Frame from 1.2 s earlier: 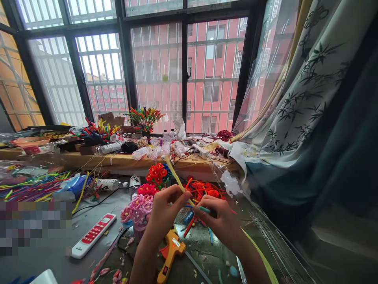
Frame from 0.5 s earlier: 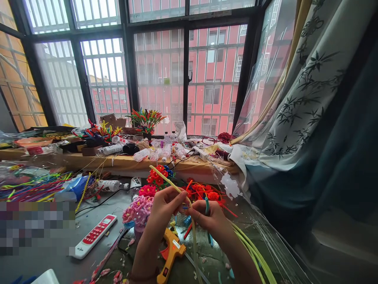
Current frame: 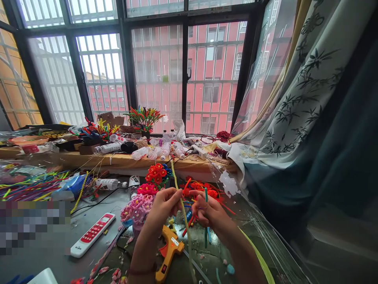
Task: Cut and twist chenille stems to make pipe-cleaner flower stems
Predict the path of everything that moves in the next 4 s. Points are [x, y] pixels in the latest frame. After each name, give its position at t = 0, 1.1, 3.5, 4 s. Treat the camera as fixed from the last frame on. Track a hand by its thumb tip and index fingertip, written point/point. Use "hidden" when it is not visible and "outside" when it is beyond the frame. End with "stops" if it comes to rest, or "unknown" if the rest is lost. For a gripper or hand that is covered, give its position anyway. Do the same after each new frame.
yellow-green pipe cleaner: [185, 216] [188, 259] stops
teal pipe cleaner: [206, 213] [183, 223] [254, 233] [187, 196]
left hand: [186, 191]/[181, 204] [187, 226]/[185, 239] unknown
right hand: [198, 196]/[188, 197] [191, 236]/[189, 245] [265, 242]/[254, 232] [193, 197]/[188, 197]

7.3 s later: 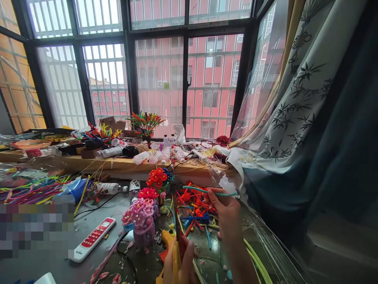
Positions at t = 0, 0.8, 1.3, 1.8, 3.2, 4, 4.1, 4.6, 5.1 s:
teal pipe cleaner: [211, 192] [196, 196] [191, 199] [206, 189] [195, 195] [195, 199] [194, 199] [192, 208] [191, 208]
yellow-handled scissors: [177, 243] [160, 189] [155, 186] hidden [189, 226] [190, 231] [190, 232] [190, 242] [190, 240]
left hand: [192, 239]/[191, 248] [187, 189]/[177, 188] [183, 191]/[172, 189] unknown
right hand: [208, 193]/[209, 191] [201, 194]/[197, 201] [198, 198]/[196, 208] [211, 191]/[211, 193] [197, 197]/[198, 198] [196, 196]/[197, 201] [195, 197]/[196, 201] [192, 207]/[193, 212] [192, 207]/[193, 211]

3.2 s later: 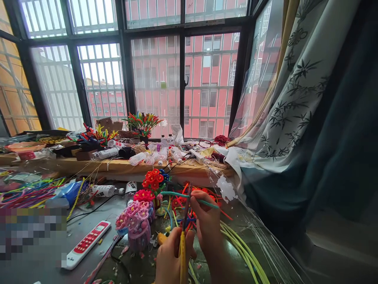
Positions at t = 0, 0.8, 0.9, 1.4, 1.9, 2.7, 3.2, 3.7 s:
teal pipe cleaner: [189, 197] [190, 201] [189, 201] [187, 211] stops
yellow-handled scissors: [184, 230] [186, 234] [186, 234] [186, 245] [186, 243] [186, 243] [185, 242] [183, 245]
left hand: [192, 229]/[190, 248] [189, 235]/[190, 242] [188, 236]/[188, 241] [185, 248]/[186, 255] [185, 246]/[189, 254] [186, 247]/[189, 250] [192, 251]/[192, 246] [187, 250]/[189, 251]
right hand: [191, 199]/[192, 200] [190, 198]/[192, 203] [190, 199]/[191, 203] [187, 210]/[188, 214] stops

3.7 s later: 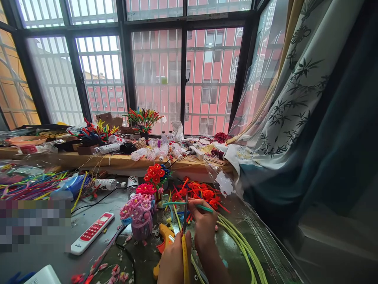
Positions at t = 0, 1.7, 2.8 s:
teal pipe cleaner: [188, 204] [193, 235] [218, 237]
yellow-handled scissors: [184, 234] [188, 268] [186, 266]
left hand: [187, 239]/[189, 240] outside/[193, 279] [187, 260]/outside
right hand: [188, 202]/[190, 206] [192, 231]/[195, 237] [207, 234]/[208, 239]

